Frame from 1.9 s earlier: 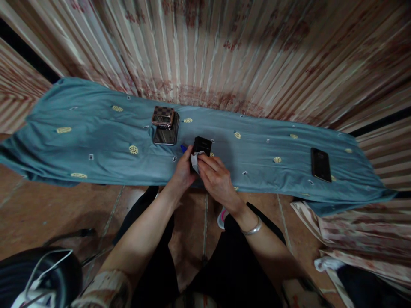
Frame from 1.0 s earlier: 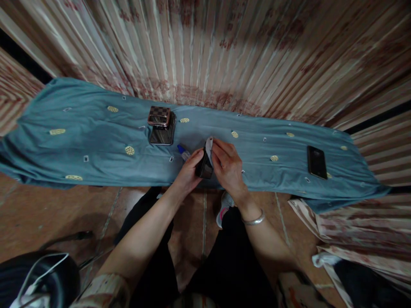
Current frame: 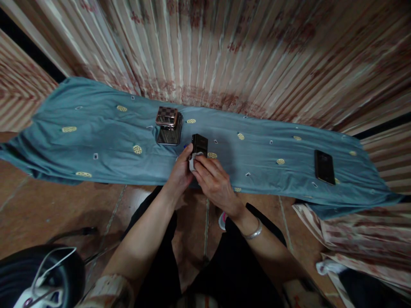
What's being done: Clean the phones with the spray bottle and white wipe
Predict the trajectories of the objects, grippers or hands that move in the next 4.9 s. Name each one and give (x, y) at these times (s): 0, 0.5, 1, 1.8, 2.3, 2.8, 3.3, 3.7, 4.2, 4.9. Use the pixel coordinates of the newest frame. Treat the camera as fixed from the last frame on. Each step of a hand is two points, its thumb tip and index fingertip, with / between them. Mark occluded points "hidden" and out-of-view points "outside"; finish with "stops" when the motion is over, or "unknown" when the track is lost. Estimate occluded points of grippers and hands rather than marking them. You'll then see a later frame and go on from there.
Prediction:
black flip phone: (198, 151) (194, 149) (197, 151) (205, 163) (204, 164) (199, 158) (187, 155) (187, 155) (191, 157) (202, 168)
white wipe: (193, 160) (198, 160) (197, 164) (218, 154) (220, 158) (211, 165) (199, 179) (196, 172) (194, 170) (203, 157)
left hand: (194, 143)/(194, 150) (188, 141)/(194, 143) (196, 142)/(194, 146) (212, 157)/(209, 151) (207, 156)/(208, 152) (194, 148)/(195, 146) (179, 142)/(188, 148) (180, 142)/(184, 148) (187, 148)/(188, 150) (203, 156)/(201, 155)
right hand: (194, 172)/(187, 164) (201, 169)/(191, 161) (202, 169)/(189, 160) (219, 153)/(213, 148) (218, 150)/(214, 153) (209, 155)/(208, 160) (195, 171)/(197, 172) (195, 175)/(192, 168) (195, 177)/(184, 168) (207, 165)/(196, 155)

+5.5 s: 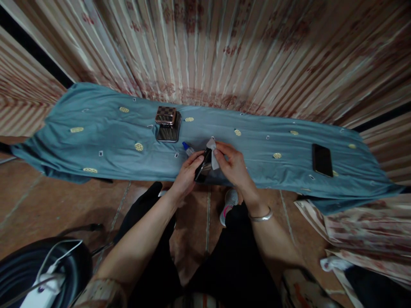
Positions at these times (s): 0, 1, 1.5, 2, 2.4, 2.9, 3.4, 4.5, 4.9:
black flip phone: (204, 164) (199, 160) (198, 161) (202, 160) (198, 158) (194, 153) (207, 161) stops
white wipe: (213, 152) (214, 153) (214, 154) (213, 152) (206, 159) (201, 163) (213, 151) stops
left hand: (207, 155)/(206, 153) (196, 147)/(196, 151) (194, 150)/(191, 150) (211, 160)/(202, 154) (207, 157)/(197, 151) (196, 149)/(194, 150) (209, 158)/(210, 160) (202, 153)/(206, 154) (204, 155)/(208, 154)
right hand: (213, 151)/(205, 149) (214, 147)/(210, 149) (214, 147)/(211, 149) (210, 148)/(209, 148) (204, 155)/(203, 158) (199, 160)/(196, 160) (212, 149)/(210, 143) (213, 151)/(208, 148) (214, 150)/(207, 145)

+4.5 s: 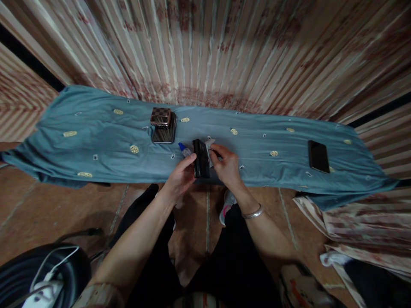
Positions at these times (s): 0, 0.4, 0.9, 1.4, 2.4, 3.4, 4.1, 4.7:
black flip phone: (201, 159) (202, 160) (206, 164) (197, 156) (189, 152) (211, 166) (211, 165) (206, 161)
white wipe: (210, 151) (208, 150) (210, 150) (198, 158) (202, 161) (214, 151) (217, 155) (214, 167)
left hand: (198, 154)/(201, 155) (200, 155)/(204, 155) (203, 155)/(206, 158) (194, 151)/(195, 152) (184, 142)/(191, 145) (211, 161)/(214, 163) (212, 161)/(213, 167) (207, 158)/(209, 159)
right hand: (209, 151)/(204, 148) (210, 150)/(202, 146) (211, 149)/(205, 145) (200, 161)/(191, 156) (201, 167)/(195, 160) (216, 153)/(210, 147) (218, 153)/(211, 152) (214, 158)/(209, 163)

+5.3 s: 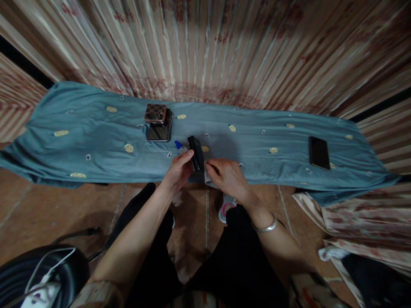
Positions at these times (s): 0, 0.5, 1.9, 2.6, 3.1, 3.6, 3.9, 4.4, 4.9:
black flip phone: (196, 154) (196, 155) (201, 153) (188, 143) (185, 141) (183, 141) (184, 142) (193, 150) (203, 157)
white wipe: (209, 175) (204, 168) (209, 146) (199, 147) (187, 144) (193, 144) (198, 151) (204, 148) (207, 138)
left hand: (196, 150)/(198, 155) (198, 152)/(199, 155) (200, 149)/(202, 154) (187, 137)/(192, 139) (185, 137)/(187, 139) (176, 137)/(182, 133) (179, 139)/(184, 137) (192, 146)/(196, 145) (203, 156)/(205, 150)
right hand: (206, 165)/(205, 172) (203, 164)/(199, 167) (211, 152)/(202, 148) (201, 157)/(192, 149) (191, 157)/(183, 141) (196, 153)/(190, 146) (196, 150)/(193, 150) (201, 146)/(198, 146) (209, 141)/(204, 140)

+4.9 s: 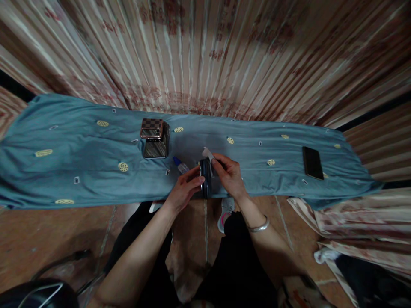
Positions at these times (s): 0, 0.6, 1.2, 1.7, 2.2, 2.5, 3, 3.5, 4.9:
black flip phone: (205, 177) (204, 178) (203, 177) (196, 168) (191, 164) (188, 163) (194, 166) (204, 175) (203, 180)
white wipe: (208, 156) (204, 157) (202, 161) (194, 172) (193, 170) (194, 168) (204, 164) (210, 155) (207, 158)
left hand: (207, 178)/(207, 168) (205, 174)/(207, 170) (205, 172)/(204, 168) (195, 166)/(195, 171) (186, 159)/(190, 162) (181, 159)/(191, 158) (187, 163)/(194, 156) (204, 172)/(206, 169) (196, 166)/(210, 175)
right hand: (210, 160)/(205, 157) (209, 167)/(199, 159) (210, 171)/(197, 163) (201, 181)/(190, 177) (200, 181)/(189, 172) (199, 178)/(190, 170) (204, 167)/(199, 165) (211, 160)/(206, 158) (210, 164)/(207, 166)

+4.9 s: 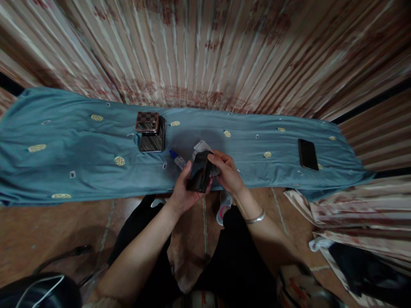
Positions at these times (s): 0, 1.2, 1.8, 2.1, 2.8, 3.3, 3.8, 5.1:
black flip phone: (200, 172) (192, 170) (192, 172) (186, 169) (196, 174) (216, 182) (213, 182) (204, 183)
white wipe: (203, 149) (195, 172) (183, 183) (190, 180) (223, 158) (238, 157) (231, 152) (207, 151)
left hand: (192, 158)/(206, 167) (184, 161)/(193, 165) (184, 166)/(190, 175) (176, 163)/(189, 164) (187, 167)/(202, 173) (212, 184)/(221, 197) (207, 179)/(211, 172) (197, 177)/(204, 170)
right hand: (206, 154)/(203, 158) (199, 181)/(190, 171) (193, 191)/(180, 183) (197, 187)/(187, 178) (227, 165)/(217, 156) (238, 147)/(234, 154) (230, 148)/(224, 152) (212, 163)/(203, 155)

